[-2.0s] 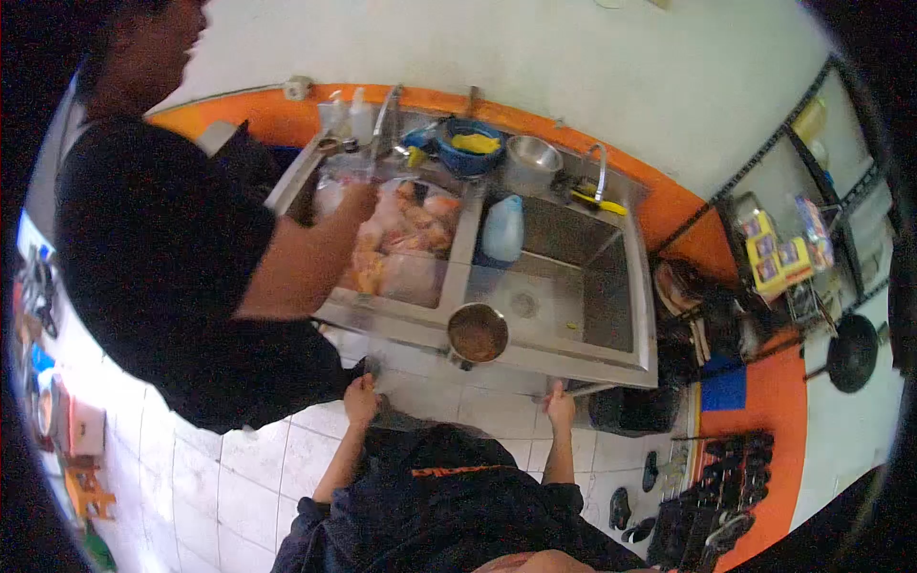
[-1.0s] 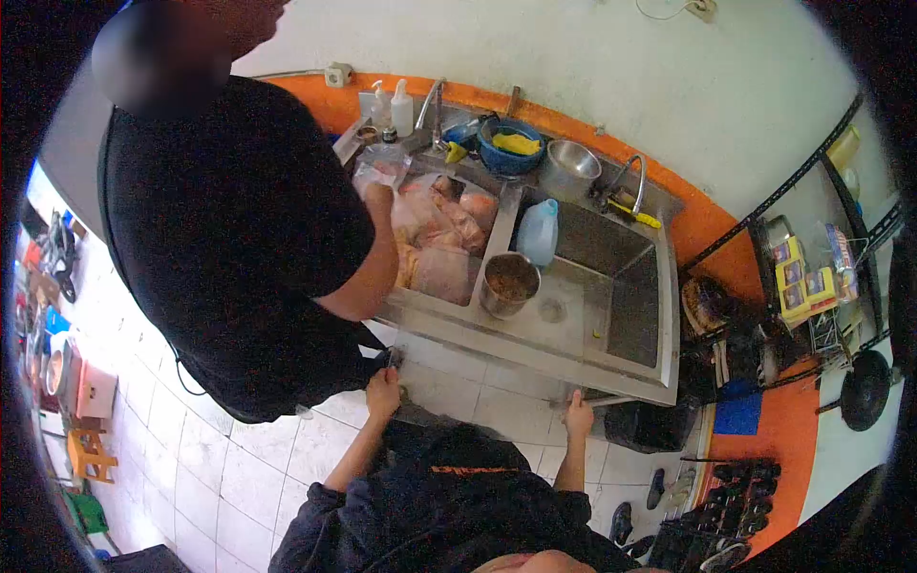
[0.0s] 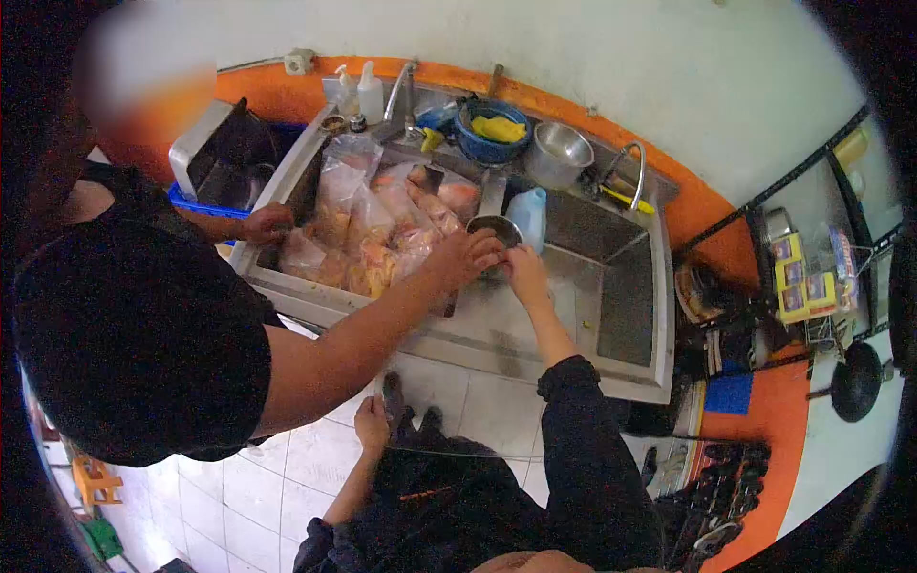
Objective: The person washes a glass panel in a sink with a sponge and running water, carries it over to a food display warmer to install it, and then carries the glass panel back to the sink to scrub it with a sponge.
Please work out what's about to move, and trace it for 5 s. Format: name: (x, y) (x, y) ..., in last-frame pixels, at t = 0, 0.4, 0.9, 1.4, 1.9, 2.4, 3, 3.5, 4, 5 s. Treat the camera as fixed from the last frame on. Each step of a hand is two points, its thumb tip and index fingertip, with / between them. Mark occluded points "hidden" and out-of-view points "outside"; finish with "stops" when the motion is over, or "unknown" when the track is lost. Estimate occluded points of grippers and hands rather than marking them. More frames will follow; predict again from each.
clear glass panel: (470, 358) (466, 352) (472, 348) (474, 349) (483, 355) (473, 356) (492, 357) (499, 345) (492, 343) (490, 342)
small steel cup: (491, 244) (527, 310) (517, 356) (578, 334) (605, 292) (692, 339) (709, 390) (678, 328) (580, 288) (588, 284)
left hand: (377, 395)/(380, 406) (379, 393)/(383, 405) (381, 387)/(387, 399) (382, 384)/(386, 400) (399, 392)/(403, 410) (385, 401)/(378, 403) (409, 395)/(396, 393) (418, 393)/(418, 414) (410, 393)/(417, 411) (410, 398)/(417, 415)
right hand: (505, 266)/(506, 253) (530, 341)/(530, 335) (515, 389)/(518, 380) (594, 361)/(593, 355) (614, 305)/(615, 301) (713, 346)/(711, 346) (714, 400)/(715, 399) (717, 329)/(710, 321) (580, 286)/(583, 286) (533, 223)/(538, 227)

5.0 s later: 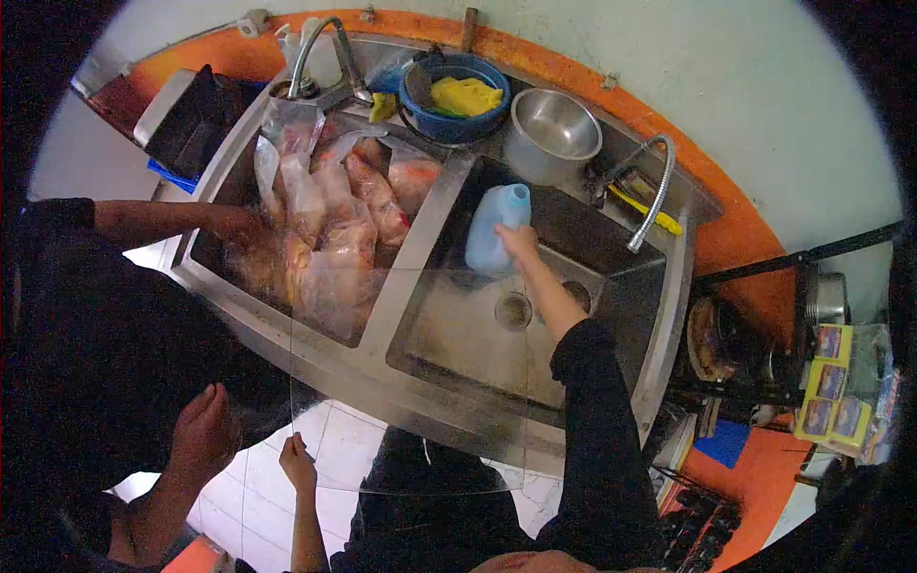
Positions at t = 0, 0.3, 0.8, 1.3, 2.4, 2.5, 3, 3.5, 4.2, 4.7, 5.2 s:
clear glass panel: (407, 380) (405, 379) (396, 379) (412, 386) (345, 324) (347, 330) (415, 370) (399, 391) (418, 392) (408, 391) (408, 397)
blue plastic detergent jug: (496, 232) (535, 271) (652, 423) outside hidden hidden hidden hidden hidden hidden hidden
flexible chrome faucet spout: (659, 193) (659, 193) (659, 193) (659, 193) (659, 193) (659, 193) (659, 193) (659, 193) (659, 193) (655, 198) (634, 174)
left hand: (296, 434)/(304, 450) (294, 434)/(303, 451) (296, 430)/(303, 448) (304, 447)/(302, 436) (285, 401)/(271, 390) (283, 406)/(269, 396) (304, 421)/(303, 431) (304, 464)/(313, 482) (312, 469)/(324, 484) stops
right hand: (498, 229)/(507, 233) (547, 275)/(548, 274) (680, 471)/(682, 459) outside (518, 447)/(528, 447) (527, 454)/(537, 453) (640, 449)/(646, 445) (570, 247)/(588, 219) (573, 262)/(565, 263) (676, 235)/(649, 219) (592, 202)/(599, 192)

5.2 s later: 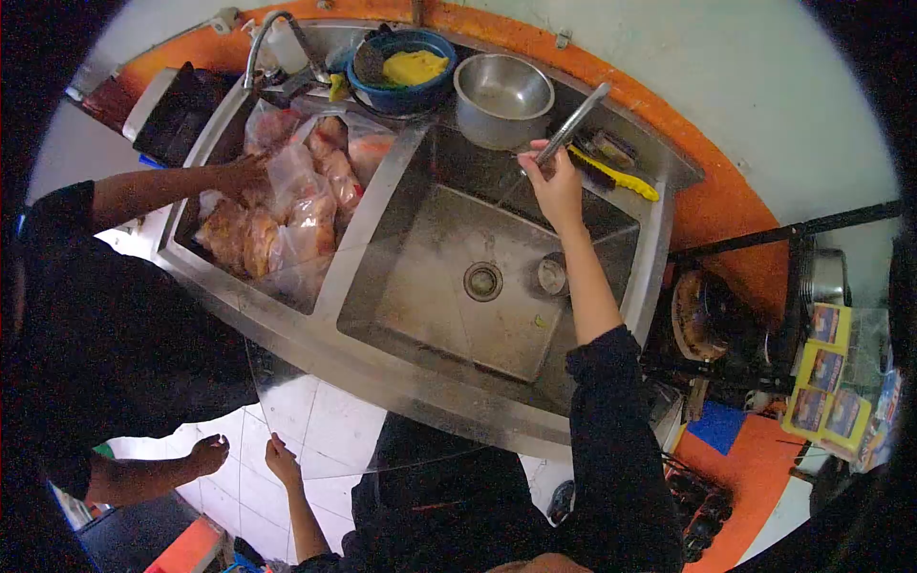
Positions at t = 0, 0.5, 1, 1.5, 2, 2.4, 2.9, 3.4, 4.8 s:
clear glass panel: (365, 365) (355, 369) (358, 370) (367, 377) (363, 373) (369, 370) (365, 362) (362, 368) (361, 328)
right hand: (525, 158)/(533, 147) (534, 160)/(546, 136) (534, 194)/(521, 179) (466, 294)/(472, 295) (482, 292)/(487, 297) (481, 297)/(487, 295) (500, 278)/(494, 278) (472, 288)/(475, 289) (566, 149)/(546, 157)

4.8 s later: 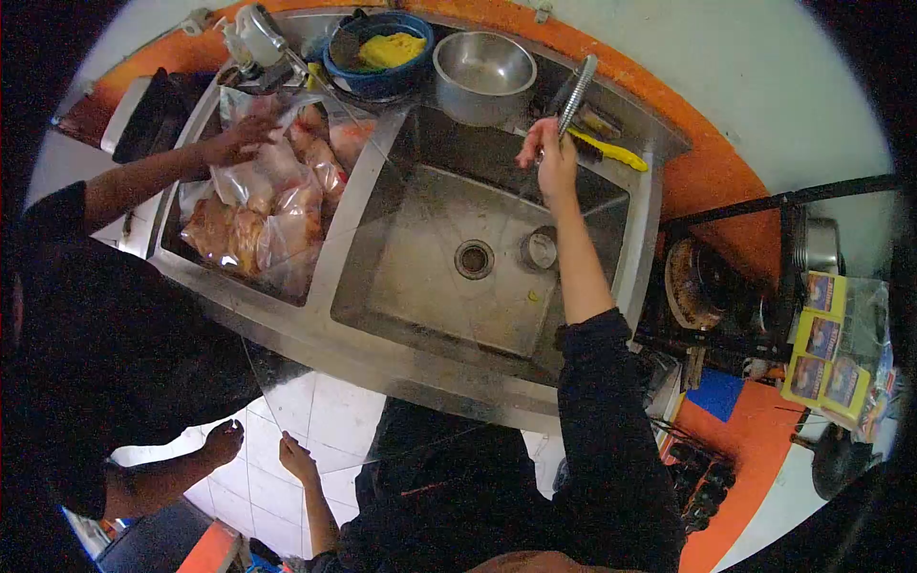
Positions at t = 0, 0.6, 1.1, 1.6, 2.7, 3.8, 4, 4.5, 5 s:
clear glass panel: (355, 315) (370, 342) (415, 366) (448, 318) (451, 308) (525, 235) (511, 248) (499, 239) (446, 240)
flexible chrome faucet spout: (572, 103) (569, 107) (569, 107) (569, 107) (569, 107) (601, 119) (600, 118) (551, 90) (517, 78)
left hand: (283, 433)/(298, 446) (302, 432)/(303, 448) (320, 412)/(289, 396) (378, 262)/(334, 249) (433, 307)/(435, 304) (520, 234)/(517, 221) (502, 239)/(500, 231) (510, 248)/(502, 230) (459, 245)/(455, 222)
right hand: (552, 122)/(532, 131) (469, 289)/(467, 308) (532, 337)/(536, 351) (542, 329)/(545, 352) (527, 330)/(529, 346) (583, 176)/(586, 166) (582, 177)/(586, 159) (503, 132)/(501, 126) (453, 100)/(451, 105)

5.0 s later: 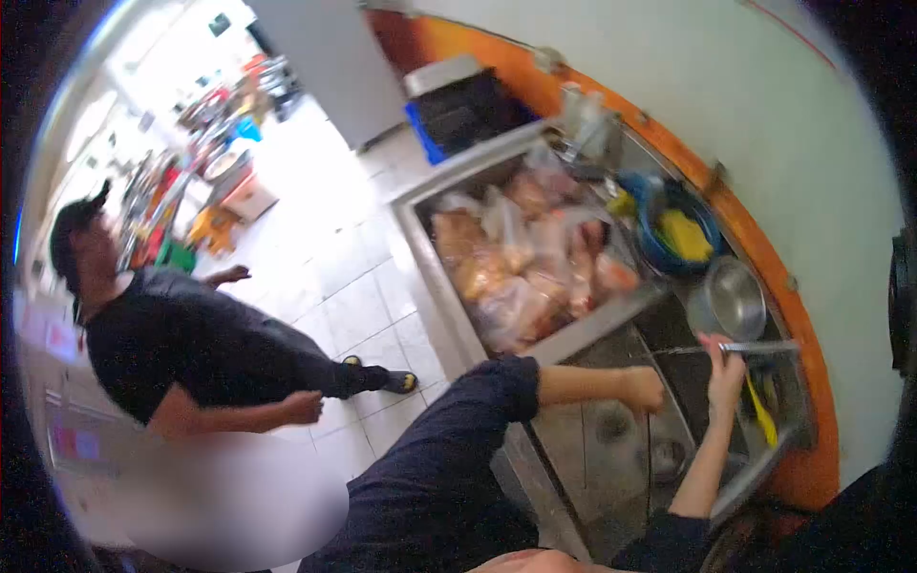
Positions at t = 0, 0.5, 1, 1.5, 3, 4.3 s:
clear glass panel: (630, 415) (626, 437) (625, 449) (638, 429) (627, 414) (623, 422)
flexible chrome faucet spout: (752, 347) (749, 353) (759, 374) stops
left hand: (636, 426)/(645, 408) (630, 431)/(634, 420) (631, 475)/(631, 451) (646, 422)/(646, 417) (658, 418)/(633, 372) (654, 398)/(659, 363)
right hand: (713, 339)/(708, 339) (713, 351)/(705, 348) (702, 392)/(703, 391) (707, 374)/(700, 385) (671, 373)/(660, 383) (615, 453)/(625, 441)

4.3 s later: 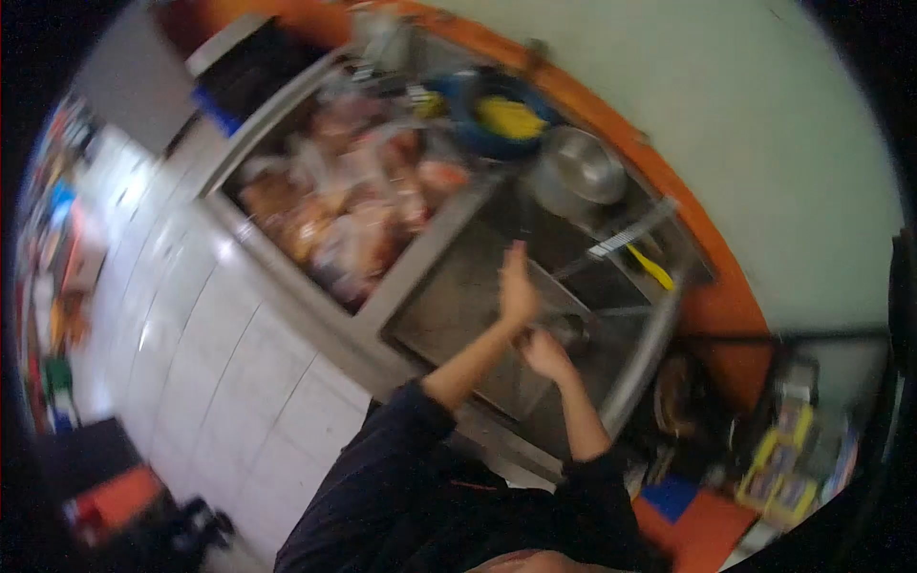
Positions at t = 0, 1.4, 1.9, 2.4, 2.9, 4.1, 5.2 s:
clear glass panel: (509, 315) (485, 279) (484, 269) stops
yellow cloth with grey scouring pad: (507, 116) (507, 116) (494, 96) (506, 77) (714, 174) (643, 254) (643, 254)
left hand: (530, 280)/(522, 245) (486, 268)/(485, 229) stops
right hand: (515, 348)/(520, 333) (690, 176)/(693, 175) (504, 89)/(506, 70) (519, 75)/(518, 70) (722, 165)/(729, 166) (493, 113)/(483, 100) (504, 97)/(509, 101)

